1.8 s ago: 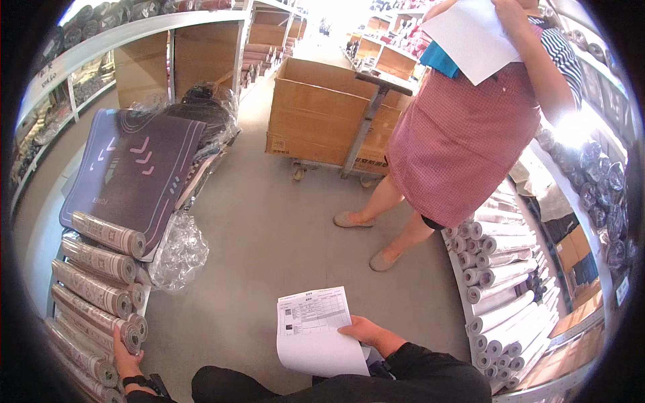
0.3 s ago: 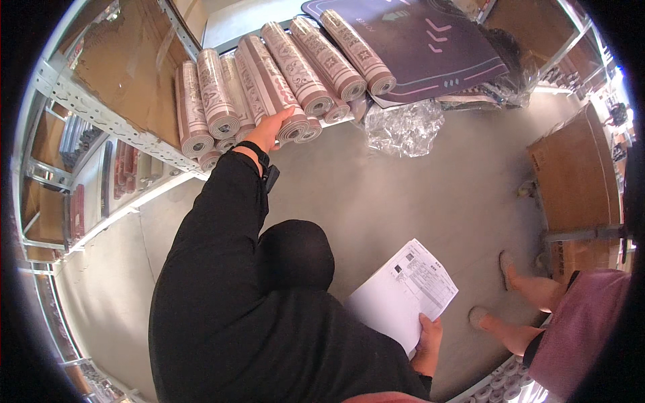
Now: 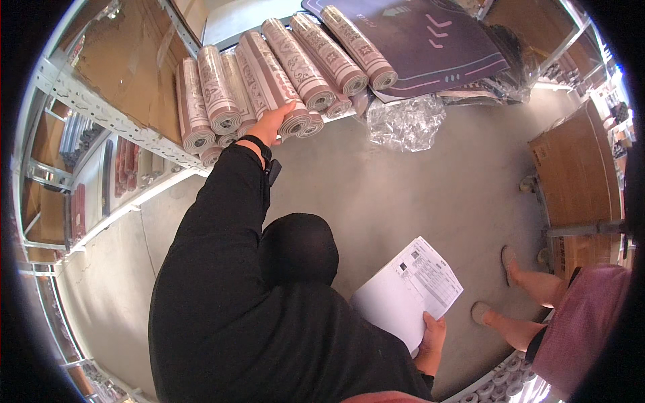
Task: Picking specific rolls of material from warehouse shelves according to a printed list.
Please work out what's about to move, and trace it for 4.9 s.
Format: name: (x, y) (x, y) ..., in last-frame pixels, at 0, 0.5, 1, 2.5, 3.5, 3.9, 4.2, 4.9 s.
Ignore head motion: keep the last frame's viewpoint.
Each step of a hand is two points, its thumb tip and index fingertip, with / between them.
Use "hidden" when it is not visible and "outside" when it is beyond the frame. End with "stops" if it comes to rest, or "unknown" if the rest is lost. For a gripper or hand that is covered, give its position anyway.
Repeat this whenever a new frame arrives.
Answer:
printed picking list: (410, 295) (409, 295) (411, 296) (558, 304) (515, 310) (465, 314) (487, 300) (549, 299)
pink patterned mat roll: (268, 81) (269, 80) (268, 82) (569, 76) hidden hidden hidden hidden
pink patterned mat roll: (296, 62) (296, 62) (296, 62) (296, 62) (296, 62) (325, 57) (386, 44) (611, 105)
left hand: (294, 103)/(286, 114) (294, 102)/(287, 114) (293, 105)/(282, 116) (573, 90)/(547, 108) (363, 89)/(344, 101) (353, 91)/(332, 96) (382, 93)/(374, 88) (573, 110)/(556, 116)
right hand: (426, 315)/(429, 301) (424, 316)/(429, 302) (426, 315)/(430, 302) (559, 345)/(555, 324) (535, 344)/(527, 334) (489, 345)/(488, 344) (508, 331)/(498, 328) (564, 331)/(554, 326)

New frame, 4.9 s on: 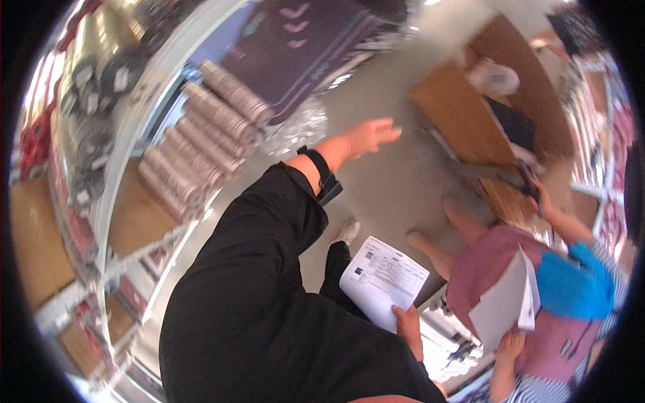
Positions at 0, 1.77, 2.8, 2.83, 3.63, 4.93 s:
printed picking list: (383, 282) (379, 303) (326, 261) (325, 260) (344, 348) (312, 364)
pink patterned mat roll: (219, 113) (457, 94) hidden hidden hidden hidden
pink patterned mat roll: (193, 157) hidden (171, 162) (170, 162) (281, 122) (447, 56)
left hand: (392, 131)/(386, 124) (428, 140)/(438, 153) (194, 179)/(188, 189) (194, 178)/(188, 187) (176, 241)/(207, 237) (135, 259)/(136, 250)
right hand: (394, 308)/(395, 299) (381, 333)/(386, 320) (336, 284)/(347, 284) (334, 282)/(345, 284) (356, 380)/(363, 362) (323, 391)/(333, 375)

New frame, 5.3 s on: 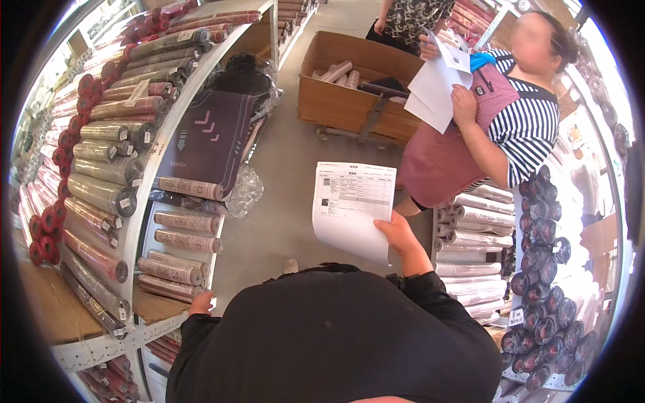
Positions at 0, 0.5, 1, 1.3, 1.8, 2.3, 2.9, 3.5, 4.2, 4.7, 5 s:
printed picking list: (354, 210) (381, 233) (394, 237) (403, 238) (416, 248) (386, 236) (346, 242) (352, 257) (354, 259) (362, 264) (384, 254)
left hand: (210, 308)/(211, 297) (234, 288)/(227, 284) (300, 202)/(293, 161) (424, 109)/(429, 66) (376, 140)/(384, 102) (229, 364)/(231, 359) (216, 341)/(214, 338) (243, 355)/(240, 353) (241, 357)/(238, 355) (235, 356)/(232, 354) (237, 347)/(234, 346)
right hand: (376, 222)/(372, 209) (402, 245)/(398, 235) (412, 252)/(407, 240) (419, 258)/(415, 246) (426, 271)/(425, 259) (404, 251)/(398, 242) (370, 254)/(362, 244) (375, 273)/(369, 261) (380, 275)/(374, 262) (387, 281)/(383, 268) (405, 269)/(400, 258)

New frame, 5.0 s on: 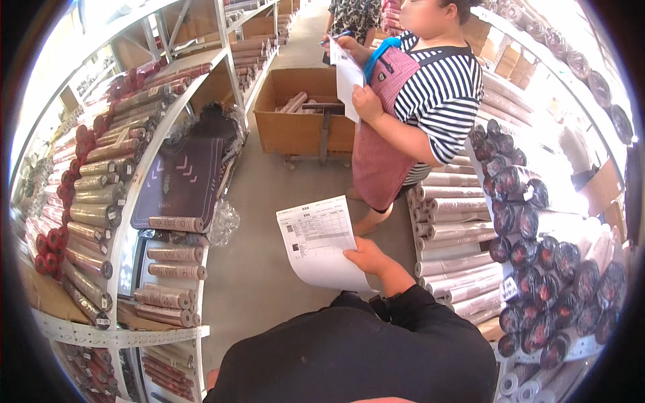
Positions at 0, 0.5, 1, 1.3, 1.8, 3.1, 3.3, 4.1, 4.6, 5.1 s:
printed picking list: (319, 242) (338, 204) (333, 205) (331, 203) (329, 201) (322, 202) (321, 201) (330, 202) (326, 207) (323, 208)
left hand: (224, 371)/(221, 370) (236, 336)/(231, 331) (253, 330)/(244, 331) (263, 339)/(250, 343) (258, 342)/(241, 345) (261, 345)/(246, 347) (257, 345)/(247, 350) (257, 345)/(254, 347) (263, 355)/(261, 356) (267, 348)/(254, 356)
right hand: (345, 252)/(340, 244) (362, 213)/(355, 208) (359, 206)/(350, 202) (356, 202)/(347, 200) (355, 201)/(346, 198) (348, 203)/(340, 200) (347, 203)/(339, 200) (356, 204)/(348, 200) (352, 209)/(343, 206) (350, 208)/(342, 205)

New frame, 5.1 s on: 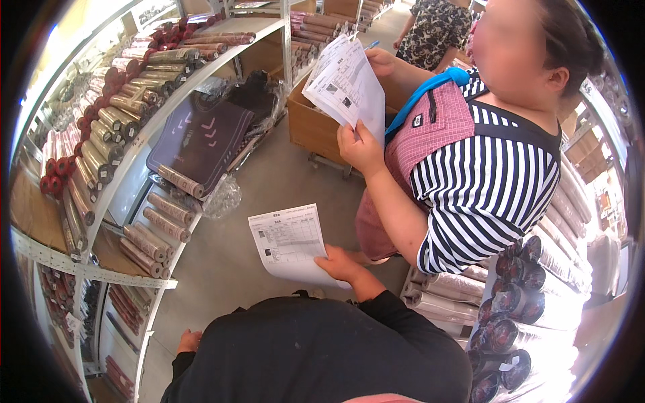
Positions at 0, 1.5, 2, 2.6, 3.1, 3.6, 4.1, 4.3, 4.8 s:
printed picking list: (290, 245) (319, 226) (337, 235) (338, 235) (337, 239) stops
fanned bunch of printed sheets: (348, 88) (348, 88) (319, 53) (313, 41) (309, 41) (315, 42) (326, 39) (327, 38) (335, 37)
left hand: (200, 333)/(190, 331) (289, 113)/(289, 109) (329, 83)/(329, 79) (312, 54)/(330, 53) (326, 63)/(311, 46) (325, 68)/(320, 58) (321, 72)/(317, 62) (322, 71)/(318, 60) (318, 60)/(339, 62)
right hand: (317, 259)/(314, 250) (338, 246)/(335, 237) (351, 258)/(354, 254) (353, 260)/(356, 254) (351, 265)/(354, 259) (353, 267)/(358, 260) (356, 266)/(357, 258) stops

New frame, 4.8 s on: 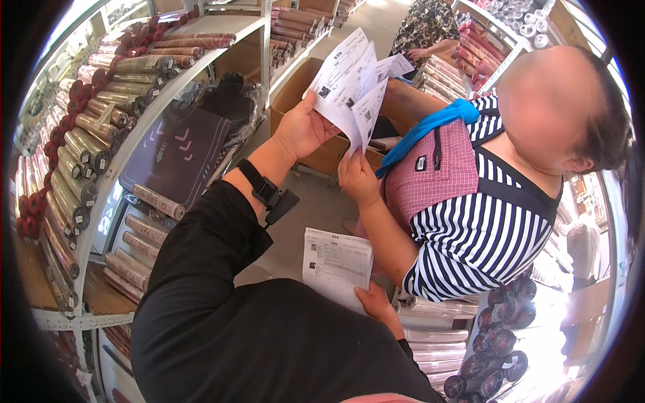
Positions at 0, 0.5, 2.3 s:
printed picking list: (337, 266) (335, 263) (238, 322)
fanned bunch of printed sheets: (353, 86) (355, 107) (356, 179)
right hand: (357, 289)/(356, 280) (357, 287)/(357, 278) (276, 319)/(258, 308)

